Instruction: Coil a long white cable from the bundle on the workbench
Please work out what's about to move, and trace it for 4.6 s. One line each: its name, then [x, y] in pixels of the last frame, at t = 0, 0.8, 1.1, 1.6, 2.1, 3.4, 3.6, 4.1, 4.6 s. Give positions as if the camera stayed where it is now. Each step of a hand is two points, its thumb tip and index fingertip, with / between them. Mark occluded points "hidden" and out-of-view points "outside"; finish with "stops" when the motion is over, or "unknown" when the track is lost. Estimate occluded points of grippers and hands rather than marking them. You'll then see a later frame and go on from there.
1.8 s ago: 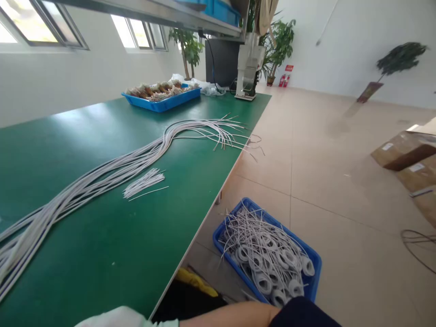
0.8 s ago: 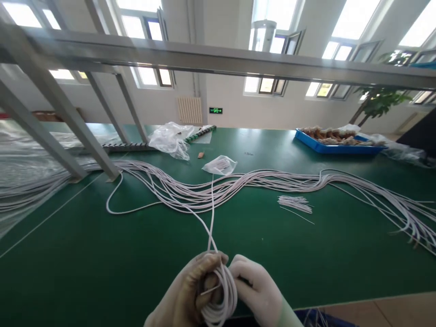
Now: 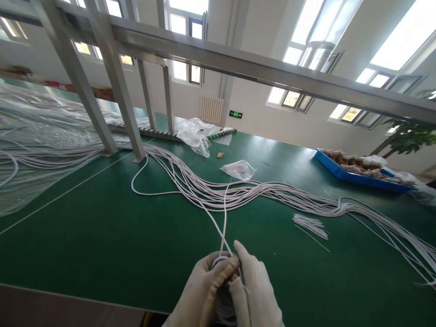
coiled white cable: [227, 289] [227, 298] [229, 300] [231, 293] [230, 279] [222, 287] [224, 287] [223, 285] [229, 279]
white twist tie: [238, 282] hidden hidden hidden hidden [239, 278] [240, 278] [240, 273] hidden
left hand: [237, 254]/[242, 261] [231, 262]/[242, 271] [238, 266]/[241, 275] [248, 285]/[241, 261] [239, 272]/[243, 260] [238, 283]/[234, 265] [239, 285]/[238, 268] [241, 275]/[232, 261] [236, 275]/[241, 268]
right hand: [230, 274]/[236, 246] [244, 283]/[232, 258] [247, 286]/[230, 265] [247, 275]/[233, 252] [244, 264]/[231, 246] [241, 279]/[245, 289] [241, 277]/[248, 289] [249, 268]/[243, 270] [240, 263]/[244, 279]

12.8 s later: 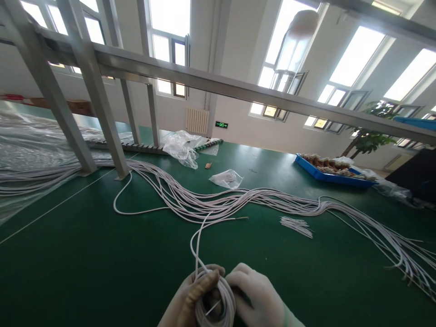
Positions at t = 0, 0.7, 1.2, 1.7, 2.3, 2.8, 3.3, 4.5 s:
coiled white cable: hidden [217, 293] [214, 294] [211, 294] [216, 299] [215, 300] [212, 304] [222, 295]
white twist tie: [214, 307] [208, 305] hidden hidden [223, 277] [224, 278] [226, 271] [228, 290]
right hand: [230, 296]/[220, 292] [209, 312]/[218, 260] [218, 290]/[212, 262] [214, 287]/[210, 265] [226, 275]/[216, 275] [227, 272]/[219, 272] [238, 262]/[231, 264] [228, 279]/[235, 295]

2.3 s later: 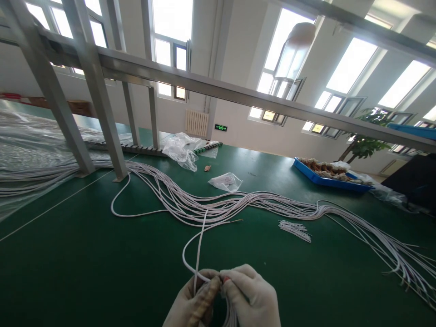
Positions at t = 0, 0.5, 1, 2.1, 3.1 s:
white twist tie: [222, 282] [223, 283] [225, 276] [226, 295] hidden
left hand: [217, 277]/[219, 276] [224, 287]/[219, 280] [218, 285]/[217, 282] [236, 302]/[223, 259] unknown
right hand: [225, 280]/[215, 280] [226, 276]/[218, 277] [238, 266]/[231, 268] [226, 284]/[234, 301] [228, 285]/[235, 304]

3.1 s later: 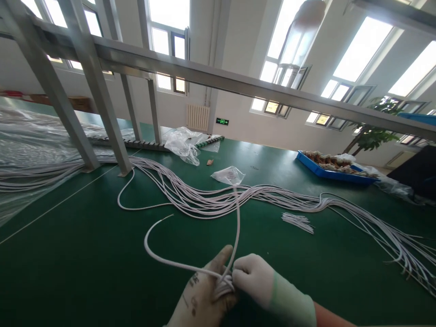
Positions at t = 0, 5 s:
right hand: [232, 273]/[240, 290] [333, 293]/[320, 279]

